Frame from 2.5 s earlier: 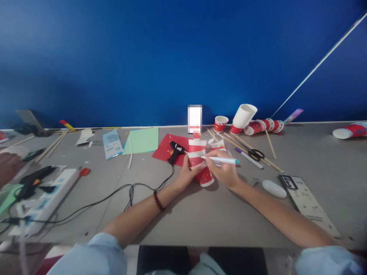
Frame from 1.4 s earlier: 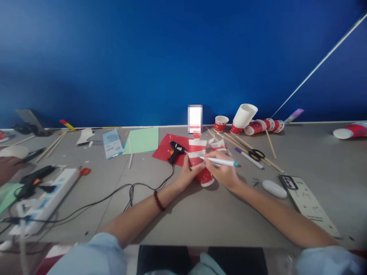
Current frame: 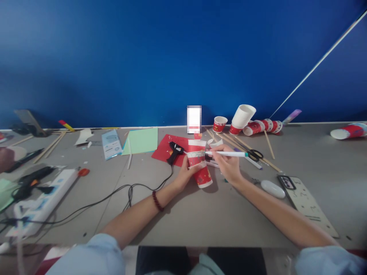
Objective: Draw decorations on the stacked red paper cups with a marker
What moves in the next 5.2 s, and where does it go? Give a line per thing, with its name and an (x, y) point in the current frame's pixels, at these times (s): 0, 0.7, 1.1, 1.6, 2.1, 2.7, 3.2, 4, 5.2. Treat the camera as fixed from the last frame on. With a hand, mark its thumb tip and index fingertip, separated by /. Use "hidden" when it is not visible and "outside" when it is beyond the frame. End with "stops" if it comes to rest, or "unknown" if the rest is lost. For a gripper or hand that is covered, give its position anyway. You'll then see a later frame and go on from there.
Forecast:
white marker with teal end: (227, 154) (222, 157) (221, 157) (222, 157) (222, 156) (223, 156) (227, 156) (221, 160) (222, 159)
right hand: (212, 151)/(211, 153) (208, 156)/(206, 156) (207, 156)/(206, 156) (209, 156)/(208, 157) (210, 154)/(208, 155) (210, 154)/(208, 156) (213, 153)/(211, 154) (208, 157)/(205, 159) (209, 157)/(207, 158)

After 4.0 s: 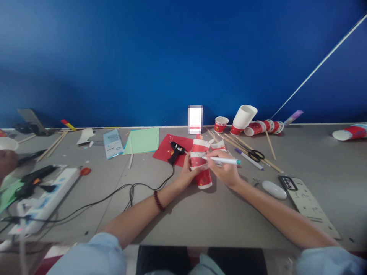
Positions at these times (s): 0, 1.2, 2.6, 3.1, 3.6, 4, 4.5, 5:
white marker with teal end: (222, 160) (223, 159) (223, 159) (222, 160) (222, 160) (221, 161) (230, 159) (225, 161)
right hand: (209, 157)/(206, 159) (210, 157)/(208, 158) (210, 156)/(208, 157) (210, 157)/(208, 158) (209, 158)/(207, 159) (209, 158)/(207, 159) (216, 154)/(213, 155) (210, 158)/(208, 158)

